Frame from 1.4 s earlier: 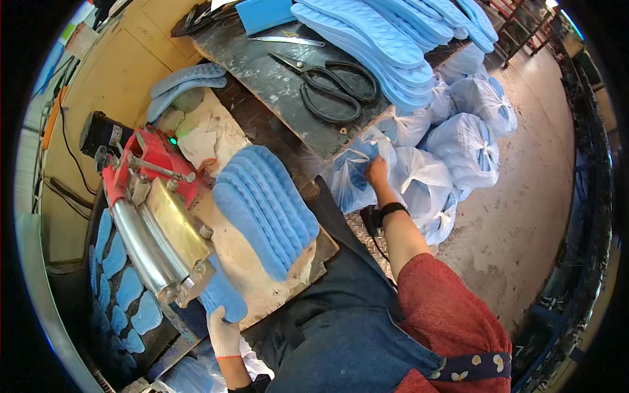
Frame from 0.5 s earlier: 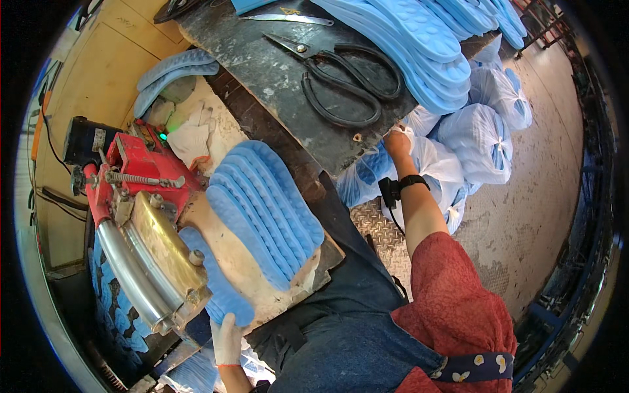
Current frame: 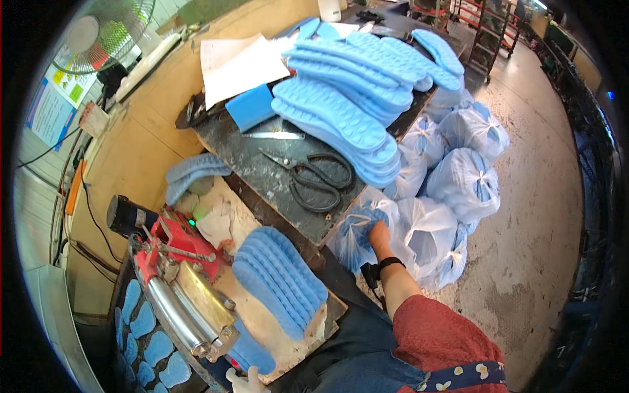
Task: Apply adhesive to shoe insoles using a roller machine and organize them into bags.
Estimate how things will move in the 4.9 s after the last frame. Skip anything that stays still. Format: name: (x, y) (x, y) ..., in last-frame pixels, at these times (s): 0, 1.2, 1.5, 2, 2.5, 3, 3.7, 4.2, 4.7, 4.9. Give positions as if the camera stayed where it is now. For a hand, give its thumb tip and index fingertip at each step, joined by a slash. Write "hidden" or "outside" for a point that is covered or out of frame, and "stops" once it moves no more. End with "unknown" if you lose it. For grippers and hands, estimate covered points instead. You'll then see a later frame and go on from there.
bunch of blue insoles: hidden hidden (360, 236) (379, 249) (278, 388) (240, 336) (257, 334) (249, 333) stops
left hand: (254, 370)/(228, 370) (241, 370)/(217, 367) (243, 372)/(220, 368) (246, 387)/(235, 374) outside/(253, 384) (224, 333)/(209, 328) (237, 331)/(210, 335) (255, 328)/(236, 328) (252, 328)/(223, 319) (259, 331)/(228, 321)
right hand: (374, 226)/(378, 222) (359, 223)/(368, 215) (363, 215)/(370, 206) (400, 245)/(397, 225) (287, 386)/(264, 379) (276, 294)/(266, 284) (283, 258)/(292, 229) (265, 299)/(246, 265) (277, 298)/(263, 277) (280, 303)/(269, 279)

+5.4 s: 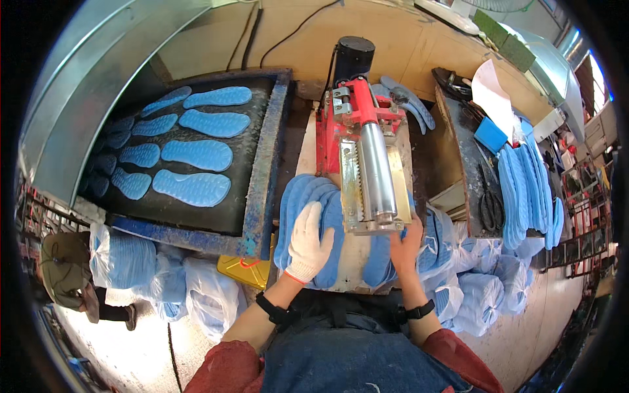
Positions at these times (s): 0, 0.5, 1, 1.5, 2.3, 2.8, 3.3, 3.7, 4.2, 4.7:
blue insole: (330, 241) (332, 192) (350, 184) (340, 176) (356, 193) (309, 235) (320, 262) (442, 235) (388, 245) (385, 250)
left hand: (334, 230)/(322, 205) (325, 185)/(328, 171) (341, 202)/(343, 173) (332, 197)/(342, 176) (341, 212)/(355, 185) (297, 227)/(303, 188) (306, 277)/(297, 216) (276, 207)/(274, 191) (270, 196)/(271, 201) (262, 197)/(228, 170)
right hand: (393, 227)/(401, 219) (382, 225)/(385, 227) (381, 229)/(384, 226) (380, 229)/(382, 221) (389, 218)/(390, 211) (360, 251)/(355, 238) (341, 290)/(329, 268) (449, 240)/(456, 217) (404, 230)/(416, 217) (405, 231)/(417, 218)

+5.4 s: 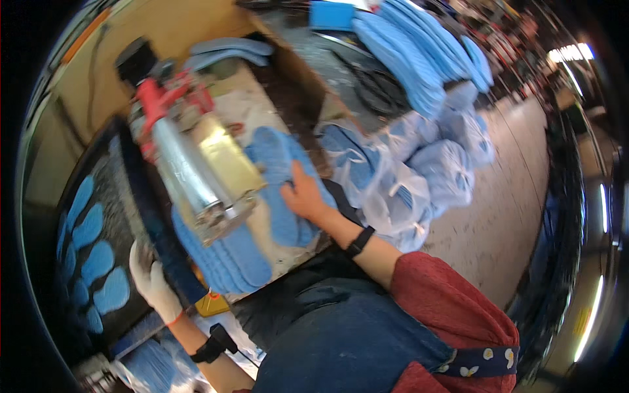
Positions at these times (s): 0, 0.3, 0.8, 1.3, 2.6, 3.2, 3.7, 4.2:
blue insole: (278, 182) (280, 179) (282, 179) (283, 174) (272, 184) (280, 185) (279, 183) (205, 156)
left hand: (156, 265)/(135, 242) (152, 260)/(140, 240) (147, 260)/(137, 241) (145, 258)/(135, 240) (145, 255)/(121, 251) (153, 261)/(144, 248) (152, 251)/(143, 238) (113, 241)/(117, 182)
right hand: (285, 186)/(293, 160) (284, 187)/(290, 161) (280, 186)/(283, 163) (278, 188)/(280, 168) (278, 189)/(285, 166) (284, 190)/(293, 165) (293, 177)/(299, 153) (270, 147)/(237, 132)

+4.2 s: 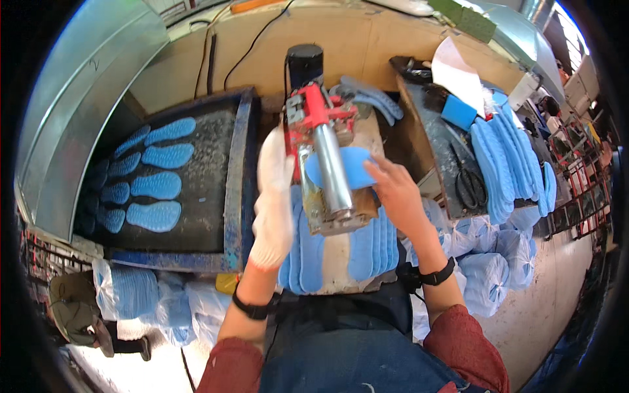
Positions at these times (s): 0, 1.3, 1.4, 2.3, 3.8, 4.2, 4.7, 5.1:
blue insole: (350, 167) (222, 201) (216, 207) (207, 203) stops
blue insole: hidden (399, 178) (383, 160) (296, 240) (200, 170) stops
blue insole: hidden hidden hidden hidden (312, 191) (279, 236) (231, 131) (209, 138)
blue insole: hidden hidden hidden hidden hidden hidden (397, 182) (352, 164)
left hand: (252, 174)/(267, 138) (203, 206)/(198, 200) (201, 210)/(203, 198) (271, 230)/(290, 217) (283, 199)/(287, 181) (242, 204)/(276, 201) (202, 124)/(213, 122) (308, 117)/(298, 91)
right hand: (386, 188)/(374, 165) (393, 193)/(395, 178) (406, 180)/(402, 161) (364, 228)/(369, 211) (349, 234)/(349, 227) (322, 243)/(332, 228) (390, 206)/(389, 193) (393, 171)/(376, 153)

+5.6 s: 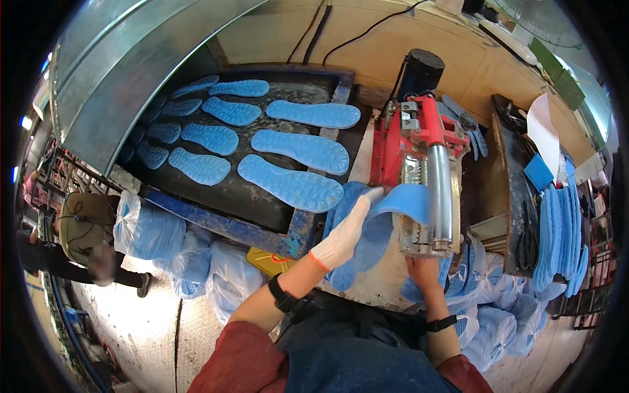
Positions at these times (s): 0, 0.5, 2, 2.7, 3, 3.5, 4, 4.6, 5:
blue insole: (401, 201) (342, 123) (302, 85) stops
left hand: (369, 199)/(382, 190) (306, 92)/(337, 98) (359, 202)/(361, 182) (365, 109)/(358, 99) (378, 198)/(365, 176) (366, 231)/(355, 195) (359, 227)/(349, 204) (354, 224)/(338, 200) (348, 220)/(333, 194)
right hand: (410, 252)/(417, 234) (414, 258)/(419, 241) (411, 250)/(415, 242) (408, 267)/(414, 252) (425, 252)/(436, 239) (414, 255)/(448, 238) (401, 256)/(431, 235) (466, 318)/(455, 318) (492, 331)/(493, 329)

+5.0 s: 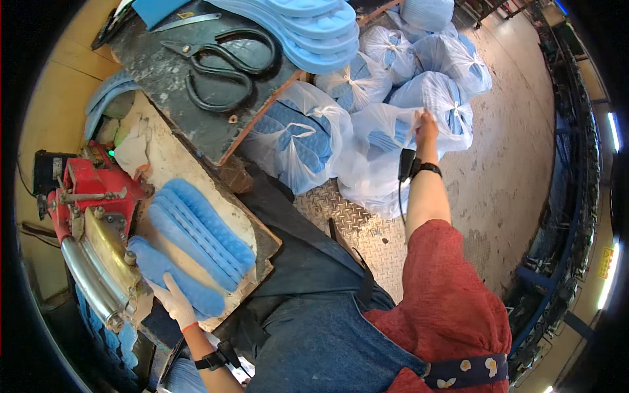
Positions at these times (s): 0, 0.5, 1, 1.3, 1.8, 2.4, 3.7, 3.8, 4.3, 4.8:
white plastic bag of blue insoles: (381, 155) (385, 161) (399, 167) (397, 165) (415, 193) (433, 252) (307, 372) (298, 370) (300, 379) (298, 372)
left hand: (164, 273)/(144, 275) (161, 275)/(142, 276) (160, 274)/(142, 275) (159, 283)/(140, 283) (334, 272)/(352, 254) (359, 286)/(377, 277) outside outside outside outside
right hand: (425, 114)/(425, 109) (437, 138)/(435, 129) (469, 162)/(468, 155) (466, 164)/(461, 156) (503, 173)/(497, 159) (585, 221)/(596, 188) (346, 321)/(343, 304) (322, 313)/(322, 295) (268, 274)/(264, 257) (290, 313)/(274, 300)

